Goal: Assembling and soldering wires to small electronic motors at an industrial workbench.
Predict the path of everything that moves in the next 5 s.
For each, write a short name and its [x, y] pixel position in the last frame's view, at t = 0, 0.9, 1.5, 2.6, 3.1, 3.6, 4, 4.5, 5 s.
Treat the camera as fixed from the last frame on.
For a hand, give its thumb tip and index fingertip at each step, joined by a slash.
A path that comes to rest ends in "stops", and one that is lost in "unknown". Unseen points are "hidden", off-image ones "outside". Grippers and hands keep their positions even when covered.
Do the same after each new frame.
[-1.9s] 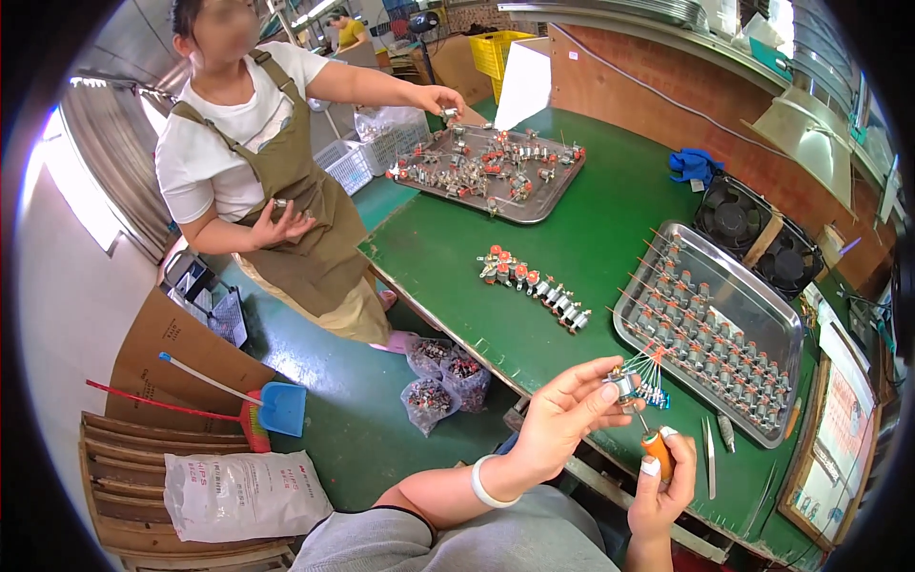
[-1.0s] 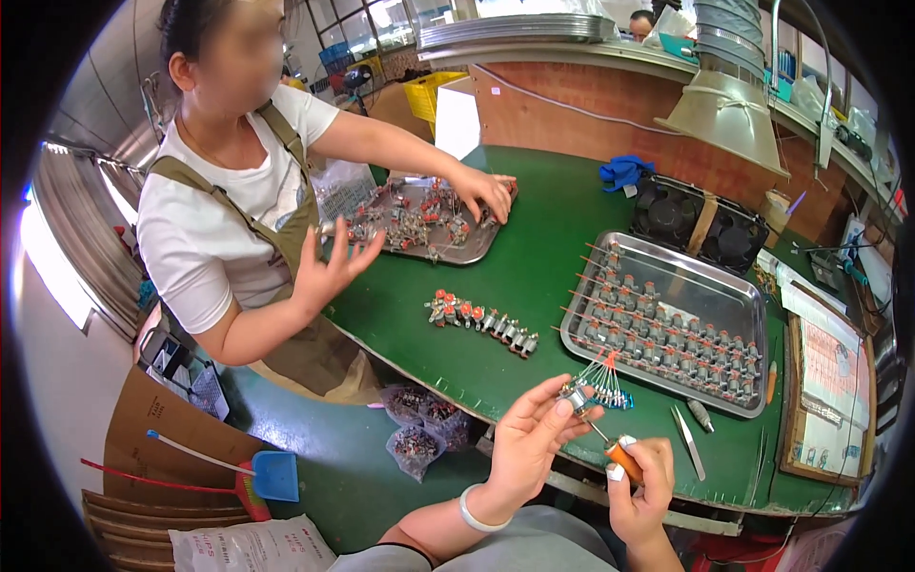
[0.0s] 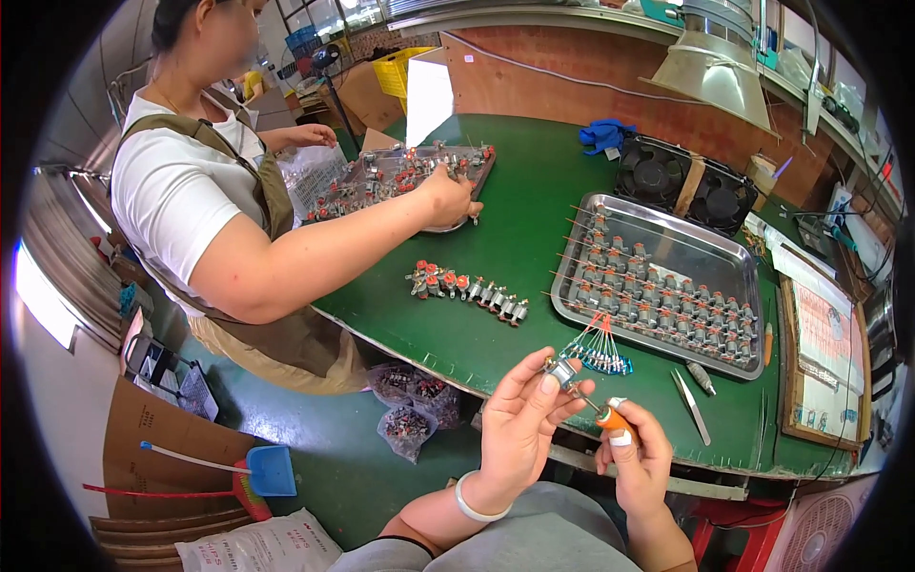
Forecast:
orange-handled screwdriver: [613, 422] [610, 427] [613, 432] [684, 366] [668, 367] [655, 366] [654, 362] stops
small silver motor with orange cap: [565, 375] [560, 380] [566, 379] [617, 404] stops
right hand: [612, 436]/[615, 408] [631, 423]/[605, 417] [629, 417]/[605, 438] [692, 374]/[703, 326] [674, 379]/[686, 327] [675, 366]/[667, 331] [678, 361]/[659, 337] [659, 356]/[658, 320] [663, 351]/[662, 329]

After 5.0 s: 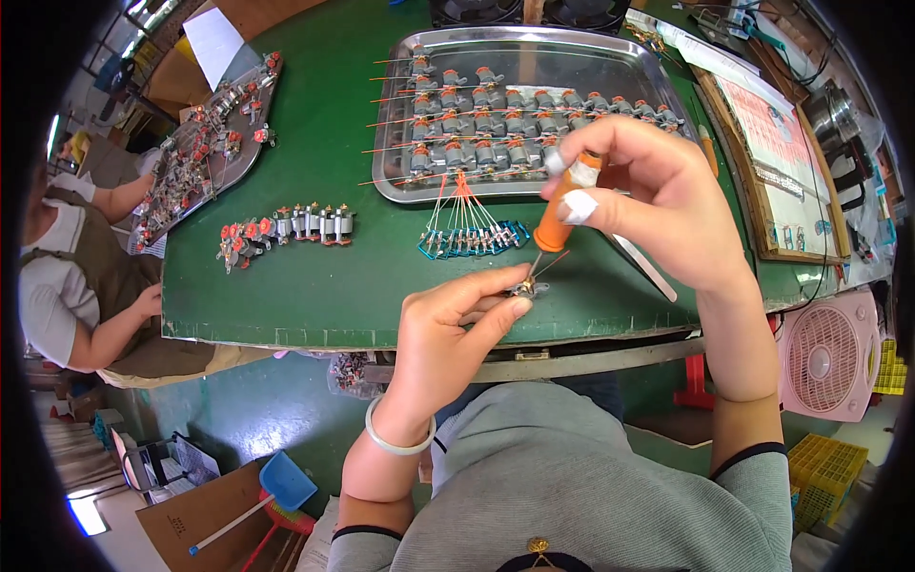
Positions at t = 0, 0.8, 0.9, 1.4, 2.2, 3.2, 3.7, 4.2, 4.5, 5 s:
orange-handled screwdriver: [559, 216] [612, 282] [616, 276] [628, 280] [596, 306] [608, 306] [659, 241] [651, 341] [642, 338] [682, 262]
small silver motor with orange cap: [525, 289] [511, 296] [513, 299] [523, 307] [520, 294] [528, 284] [490, 270] [513, 259] stops
gray tape-wrapped tool: [638, 214] [638, 214] [638, 214] [638, 214] [638, 214] [638, 214] [634, 212] [605, 293] [590, 291] [660, 237]
left hand: [521, 307]/[520, 269] [478, 286]/[505, 254] [480, 288]/[507, 256] [489, 295]/[514, 260] [487, 288]/[494, 267] [488, 286]/[485, 263] [453, 270]/[459, 249] [482, 260]/[489, 242] [484, 256]/[490, 234] [476, 261]/[484, 238]
right hand: [570, 201]/[558, 164] [560, 294]/[550, 278] [562, 282]/[551, 267] [574, 275]/[566, 265] [546, 320]/[530, 307] [559, 315]/[550, 288] [648, 240]/[660, 218] [624, 313]/[639, 289] [596, 322]/[615, 298] [672, 259]/[679, 241]

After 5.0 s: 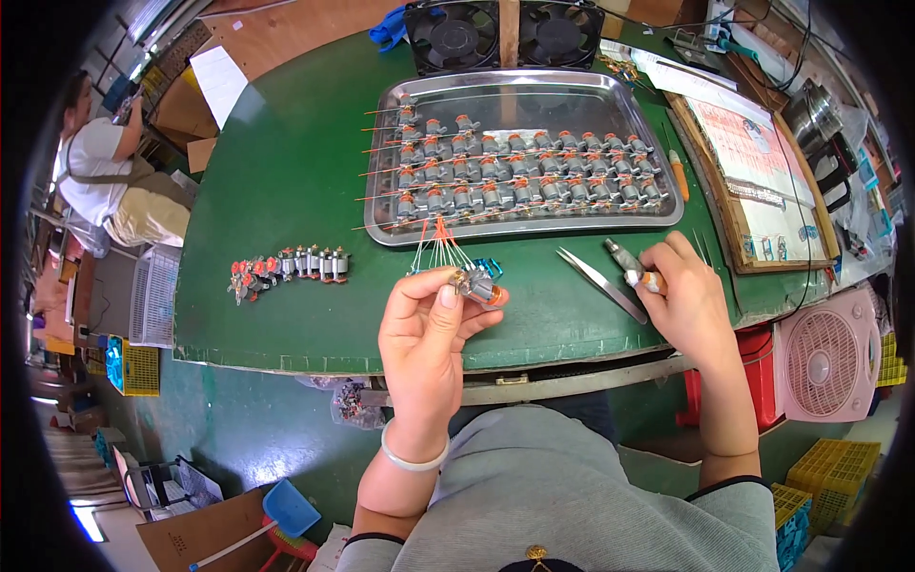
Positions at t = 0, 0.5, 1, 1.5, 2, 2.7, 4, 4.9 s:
orange-handled screwdriver: [652, 283] [624, 313] [584, 354] [609, 326] [570, 329] [554, 328] [512, 110] [487, 121]
small silver motor with orange cap: [479, 287] [494, 294] [498, 292] [475, 285] [491, 289] [484, 294] [485, 119] [459, 121]
metal tweezers: [605, 286] [578, 295] [534, 312] [539, 329] [523, 304] hidden [578, 304] [578, 304]
left hand: [448, 293]/[456, 273] [470, 304]/[471, 290] [491, 315]/[479, 294] [487, 320]/[461, 290] [499, 321]/[474, 292] [492, 327]/[460, 305] [441, 311]/[419, 294] [436, 315]/[420, 298]
right hand: [643, 281]/[648, 263] [586, 312]/[595, 286] [565, 333]/[556, 313] [554, 341]/[553, 336] [538, 326]/[540, 295] [525, 331]/[524, 305] [513, 118]/[501, 111] [496, 125]/[482, 119]

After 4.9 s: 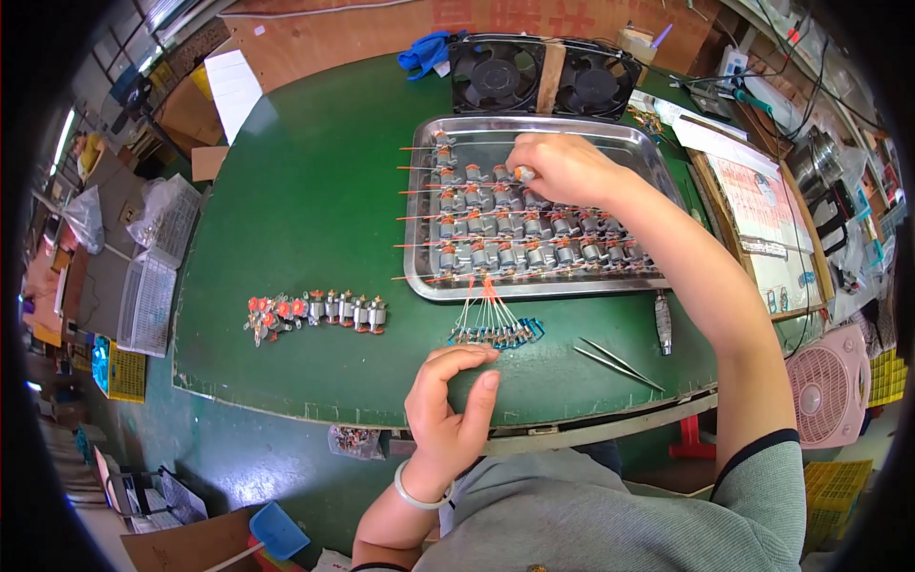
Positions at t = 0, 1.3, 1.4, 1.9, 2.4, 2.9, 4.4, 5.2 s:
orange-handled screwdriver: [526, 173] [507, 347] [511, 373] [548, 328] [563, 349] [580, 322] [579, 394] [563, 377]
small silver motor with orange cap: [503, 173] [528, 176] stops
small silver motor with orange cap: [377, 316] [430, 368] [447, 366] [455, 346] [428, 359] [518, 369] [472, 328] [480, 335]
red-tipped needle with blue base: hidden hidden hidden hidden [536, 325] [528, 347] [487, 279] [484, 286]
left hand: [486, 372]/[473, 357] [440, 380]/[423, 346] [455, 377]/[440, 340] [448, 356]/[430, 325] [408, 363]/[407, 342] [501, 371]/[496, 350] [447, 342]/[450, 302] [456, 349]/[448, 306]
right hand: [534, 178]/[521, 170] [465, 380]/[459, 347] [484, 373]/[480, 349] [507, 355]/[508, 334] [560, 339]/[538, 307] [548, 360]/[530, 307] [573, 412]/[573, 374] [578, 377]/[554, 364]

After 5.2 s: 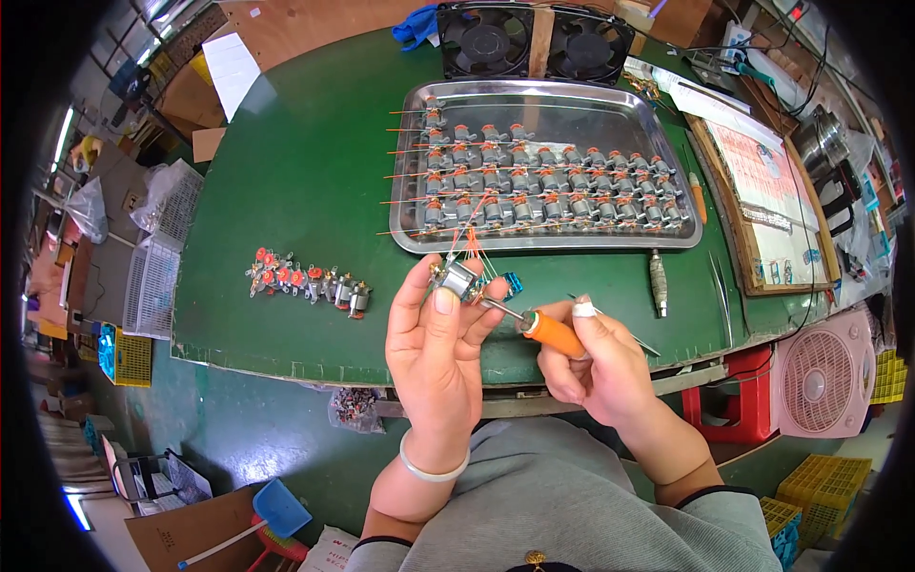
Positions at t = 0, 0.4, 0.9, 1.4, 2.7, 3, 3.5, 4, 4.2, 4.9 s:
orange-handled screwdriver: [550, 332] [549, 336] [600, 322] [583, 275] [589, 269] [613, 282] [623, 311] [644, 308] [644, 338] [582, 365]
small silver motor with orange cap: [459, 282] [463, 288] [476, 299] [523, 331] [527, 327] [524, 326] [529, 339] [545, 336] [530, 326] [498, 284]
red-tipped needle with blue base: [465, 233] [466, 231] [492, 245] hidden hidden [547, 302] [552, 308] [567, 305] [571, 289] [505, 245]
left hand: [435, 297]/[429, 255] [442, 305]/[430, 257] [450, 310]/[443, 268] [518, 349]/[519, 312] [525, 341]/[524, 312] [519, 341]/[516, 308] [497, 326]/[522, 300] [520, 337]/[532, 295] [517, 337]/[519, 287] [477, 295]/[480, 260]
right hand: [565, 331]/[541, 318] [569, 322]/[544, 329] [609, 317]/[614, 294] [593, 289]/[598, 209] [560, 274]/[603, 256] [600, 251]/[629, 250] [569, 313]/[557, 296] [599, 302]/[585, 293] [647, 290]/[617, 289] [571, 369]/[577, 340]

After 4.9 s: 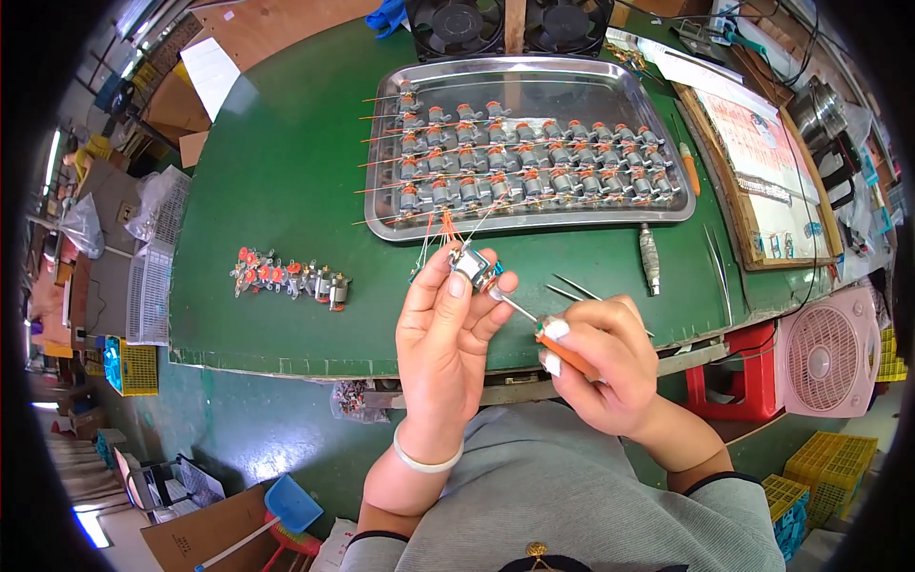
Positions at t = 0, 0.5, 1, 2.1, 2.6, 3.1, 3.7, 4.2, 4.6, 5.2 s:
orange-handled screwdriver: [566, 350] [558, 335] [576, 310] [599, 331] [606, 323] [599, 355] [625, 318] [580, 320] [548, 117] [527, 129]
small silver motor with orange cap: [473, 267] [476, 266] [505, 299] [529, 290] [494, 275] [508, 282] [502, 279] [512, 273] [529, 110] [520, 109]
metal tweezers: [589, 297] [589, 297] [589, 297] hidden [587, 296] [552, 312] [548, 323] [565, 307] [576, 296] [576, 296]
red-tipped needle with blue base: [479, 226] [484, 218] [501, 250] [499, 242] [455, 255] [457, 278] [459, 308] hidden hidden hidden
left hand: [451, 280]/[455, 243] [455, 280]/[454, 241] [470, 297]/[479, 274] [491, 305]/[485, 284] [469, 294]/[467, 277] [484, 303]/[481, 287] [505, 313]/[476, 283] [511, 312]/[475, 266] [395, 294]/[387, 267] [352, 315]/[342, 276]
right hand: [556, 354]/[558, 324] [577, 315]/[538, 323] [528, 320]/[506, 303] [543, 315]/[538, 285] [603, 319]/[607, 286] [568, 335]/[571, 301] [572, 335]/[562, 325] [554, 305]/[551, 278] [557, 127]/[541, 108] [497, 148]/[489, 133]

